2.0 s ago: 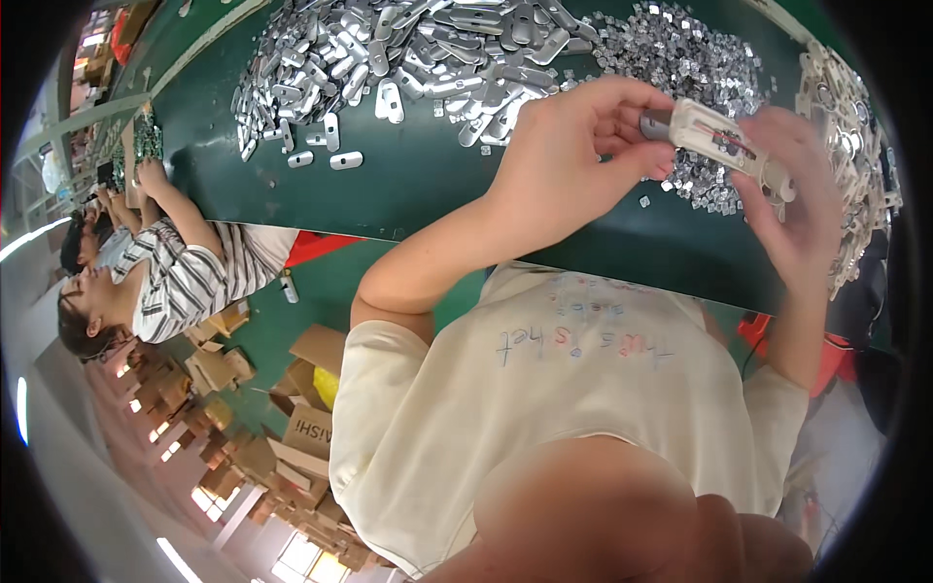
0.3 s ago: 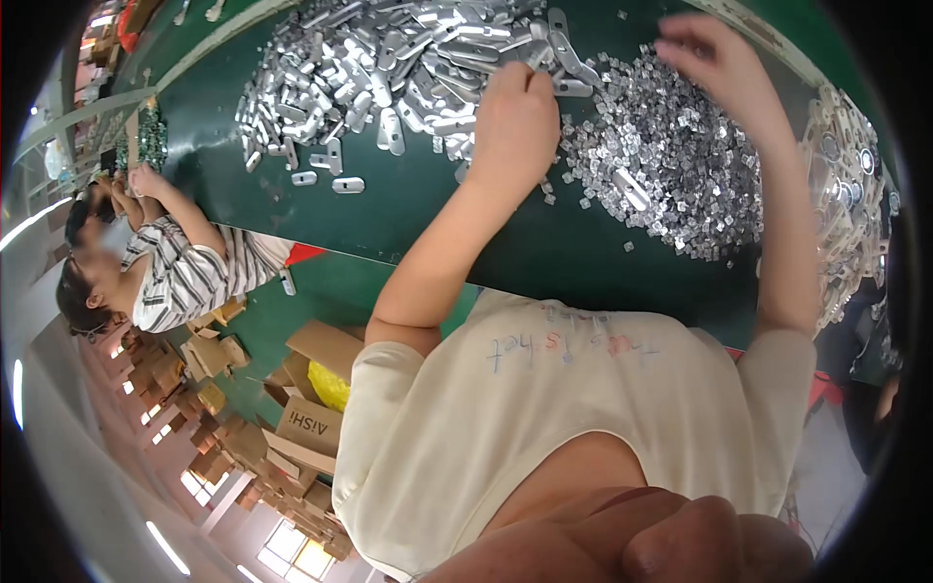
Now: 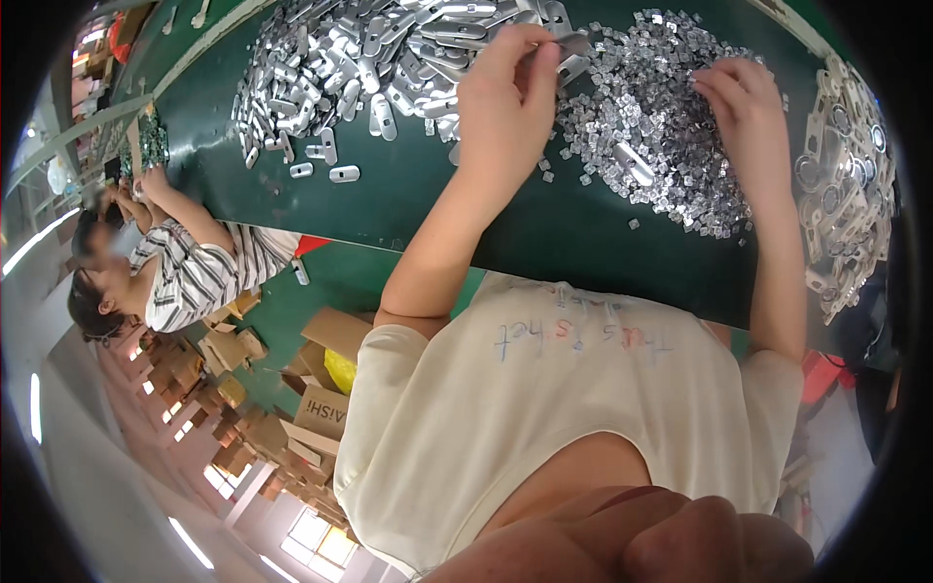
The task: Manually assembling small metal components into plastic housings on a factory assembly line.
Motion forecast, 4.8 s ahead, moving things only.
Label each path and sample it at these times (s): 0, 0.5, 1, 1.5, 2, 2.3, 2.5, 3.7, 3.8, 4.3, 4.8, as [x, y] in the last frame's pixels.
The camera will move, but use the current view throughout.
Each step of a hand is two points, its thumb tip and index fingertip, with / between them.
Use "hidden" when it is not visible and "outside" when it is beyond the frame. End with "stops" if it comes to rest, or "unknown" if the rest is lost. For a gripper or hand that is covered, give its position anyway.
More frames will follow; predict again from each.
oblong metal plate: [566, 45] [623, 113] [649, 144] [652, 151] [669, 171] [676, 167] [657, 149] [618, 118] [618, 117] [626, 149] [648, 154]
small square silver button: hidden hidden [720, 163] [701, 165] [683, 168] [686, 166] [666, 148] hidden hidden [629, 150] [653, 155]
cream plastic housing: hidden hidden hidden hidden hidden hidden hidden [790, 5] hidden hidden [719, 191]
left hand: [554, 57]/[553, 48] [612, 131]/[614, 97] [633, 158]/[640, 125] [646, 174]/[648, 133] [649, 195]/[662, 155] [646, 179]/[665, 137] [640, 175]/[645, 127] [609, 132]/[608, 101] [613, 135]/[611, 102] [619, 167]/[621, 127] [633, 173]/[642, 134]
right hand: [706, 87]/[707, 75] [743, 15]/[749, 16] [736, 170]/[722, 157] [719, 174]/[711, 134] [697, 197]/[688, 183] [706, 194]/[713, 174] [743, 128]/[761, 102] [800, 29]/[796, 13] [848, 110]/[848, 90] unknown

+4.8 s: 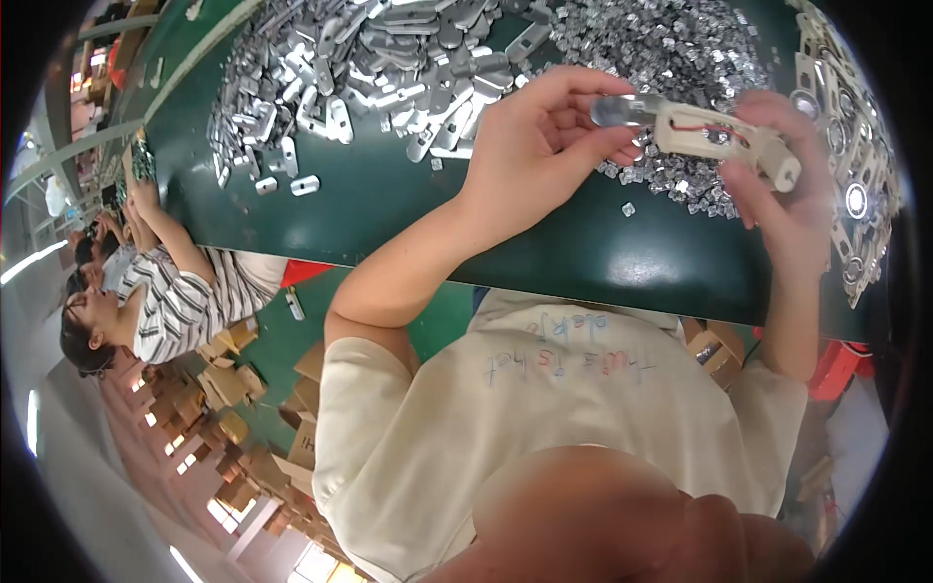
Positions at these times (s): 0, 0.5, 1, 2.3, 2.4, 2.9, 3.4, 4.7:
oblong metal plate: [631, 111] [669, 160] [656, 161] hidden hidden hidden hidden hidden
cream plastic housing: [725, 140] [684, 161] [671, 162] hidden hidden outside hidden hidden
left hand: [618, 135]/[621, 88] [635, 180]/[642, 136] [632, 162]/[629, 134] [617, 130]/[588, 56] [619, 131]/[595, 59] [614, 128]/[595, 65] [592, 110]/[593, 90] [621, 122]/[618, 76]
right hand: [719, 166]/[740, 106] [688, 184]/[698, 132] [668, 186]/[680, 145] unknown

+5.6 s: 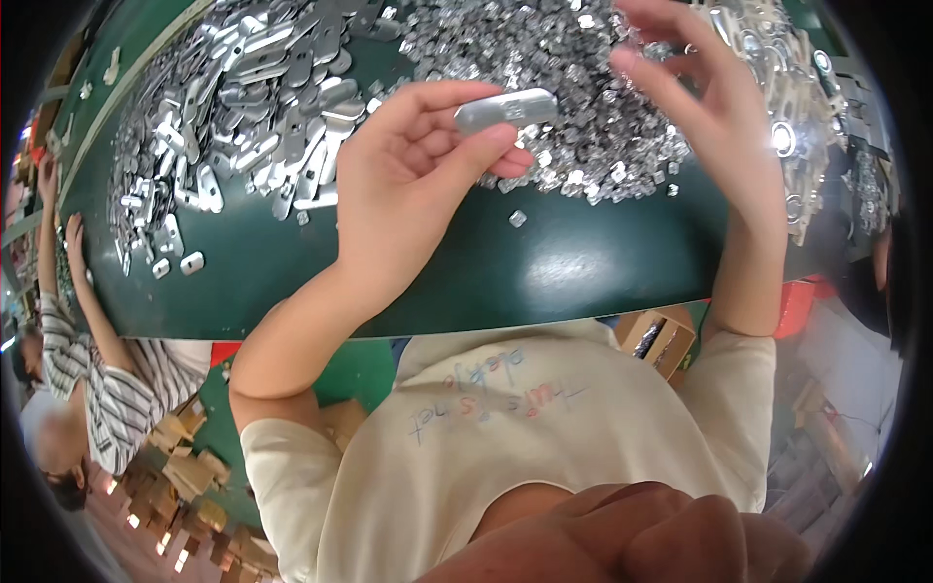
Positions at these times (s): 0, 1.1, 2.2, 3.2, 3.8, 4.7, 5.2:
oblong metal plate: [506, 112] [527, 112] [573, 125] hidden hidden hidden hidden
small square silver button: [513, 111] [535, 111] hidden hidden hidden hidden hidden
cream plastic housing: hidden [732, 22] [605, 127] [592, 142] outside hidden hidden
left hand: [499, 137]/[492, 92] [521, 143]/[518, 93] [535, 158]/[547, 110] [514, 137]/[514, 111] [487, 69]/outside [370, 34]/[371, 27] [404, 17]/[386, 6]
right hand: [626, 58]/[623, 12] [718, 37]/[726, 14] [647, 152]/[640, 88] [600, 166]/[601, 125] outside [592, 31]/[593, 20] [610, 66]/[610, 44]

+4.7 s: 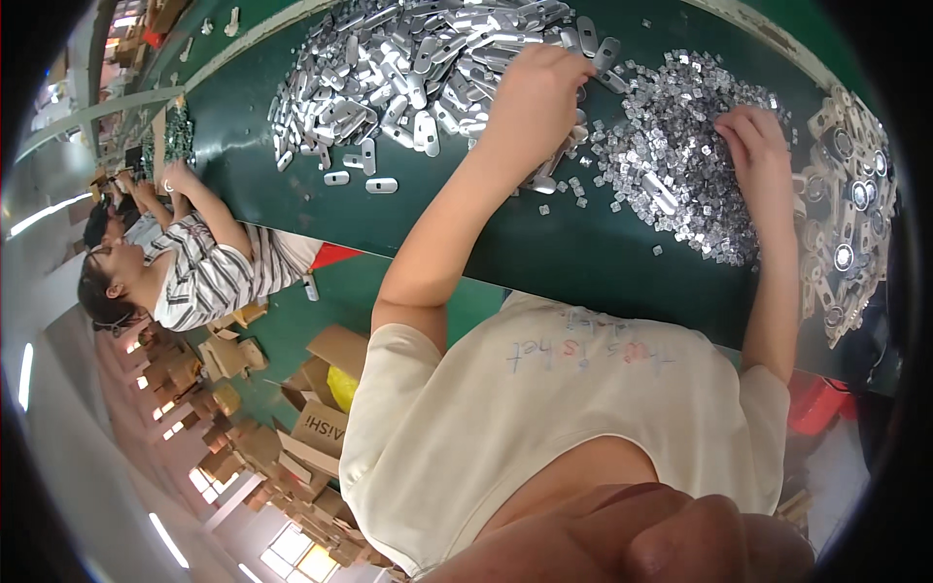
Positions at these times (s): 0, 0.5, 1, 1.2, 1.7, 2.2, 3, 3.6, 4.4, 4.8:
oblong metal plate: hidden [605, 51] [652, 113] [655, 123] [677, 149] [646, 116] [646, 112] [652, 111] [715, 185] hidden
small square silver button: hidden hidden hidden [731, 165] [699, 150] [653, 116] [651, 111] [658, 111] hidden hidden
cream plastic housing: hidden hidden hidden hidden hidden hidden hidden [750, 100] [725, 191] [700, 174]
left hand: [584, 79]/[586, 73] [602, 65]/[589, 50] [647, 134]/[651, 92] [649, 144]/[656, 107] [659, 166]/[660, 127] [636, 138]/[634, 97] [640, 127]/[637, 102] [641, 129]/[636, 95] [685, 195]/[693, 155] [655, 161]/[653, 143]
right hand: [725, 128]/[728, 121] [729, 156]/[734, 141] [749, 152]/[743, 144] [736, 177]/[722, 143] [719, 174]/[717, 149] [688, 143]/[689, 95] unknown

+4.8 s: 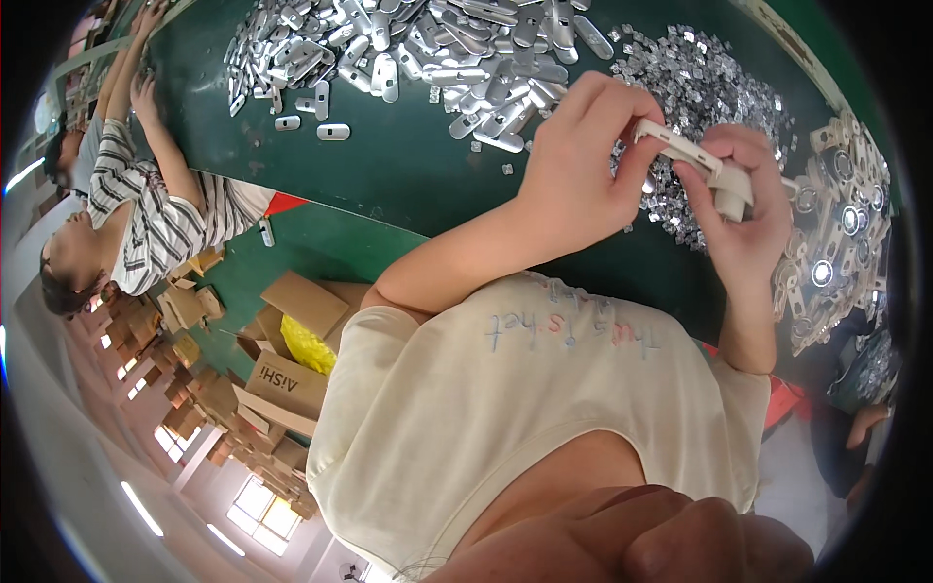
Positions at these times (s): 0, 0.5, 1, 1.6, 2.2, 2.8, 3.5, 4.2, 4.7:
oblong metal plate: hidden hidden [619, 12] [687, 139] [705, 172] [681, 147] [672, 149] [708, 180] [705, 194]
small square silver button: hidden hidden hidden [743, 177] [718, 173] [685, 150] [677, 151] hidden hidden
cream plastic housing: [787, 195] [787, 195] [787, 195] [787, 195] [787, 195] [787, 195] [808, 187] [722, 194] [713, 206]
left hand: [647, 136]/[650, 116] outside [630, 22]/[639, 37] [682, 151]/[687, 114] [672, 177]/[694, 148] [669, 167]/[669, 119] [660, 166]/[663, 125] [668, 181]/[683, 134] [678, 184]/[689, 148]
right hand: [684, 165]/[710, 145] outside [725, 107]/[725, 97] [747, 190]/[739, 138] [710, 211]/[726, 184] [784, 232]/[802, 193] [786, 204]/[804, 198] [716, 205]/[741, 164] [706, 214]/[728, 183]

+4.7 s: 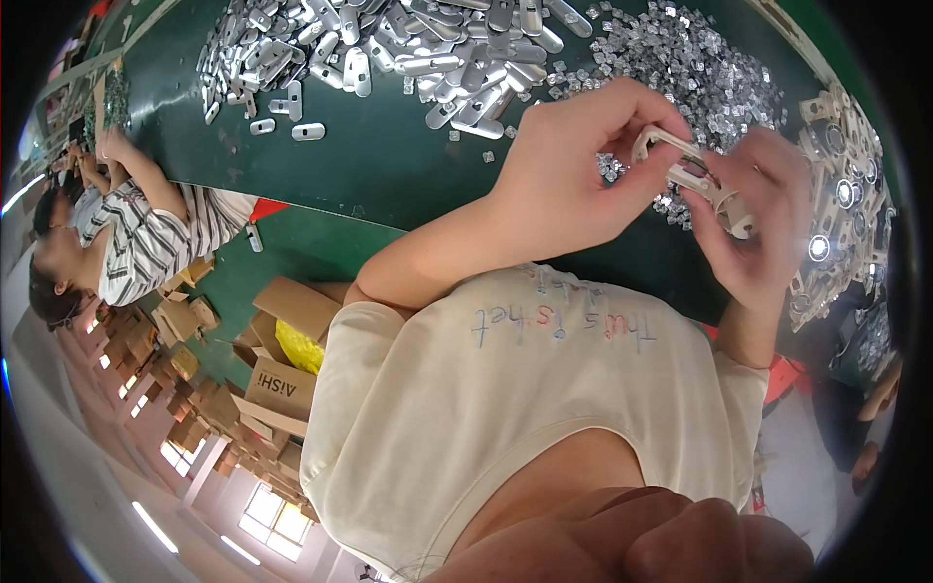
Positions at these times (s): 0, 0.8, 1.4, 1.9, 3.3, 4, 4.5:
oblong metal plate: hidden hidden [545, 12] [648, 72] [626, 75] [603, 66] [580, 35]
small square silver button: hidden hidden [681, 70] [730, 122] [634, 76] [610, 65] [591, 37]
left hand: [661, 162]/[670, 123] [578, 26]/outside [545, 22]/[552, 17] [638, 89]/[651, 54] [616, 101]/[615, 62] [597, 88]/[590, 59] [561, 64]/[561, 13]
right hand: [693, 192]/[715, 157] outside [698, 76]/[696, 64] [737, 136]/[729, 84] [700, 80]/[729, 29] unknown

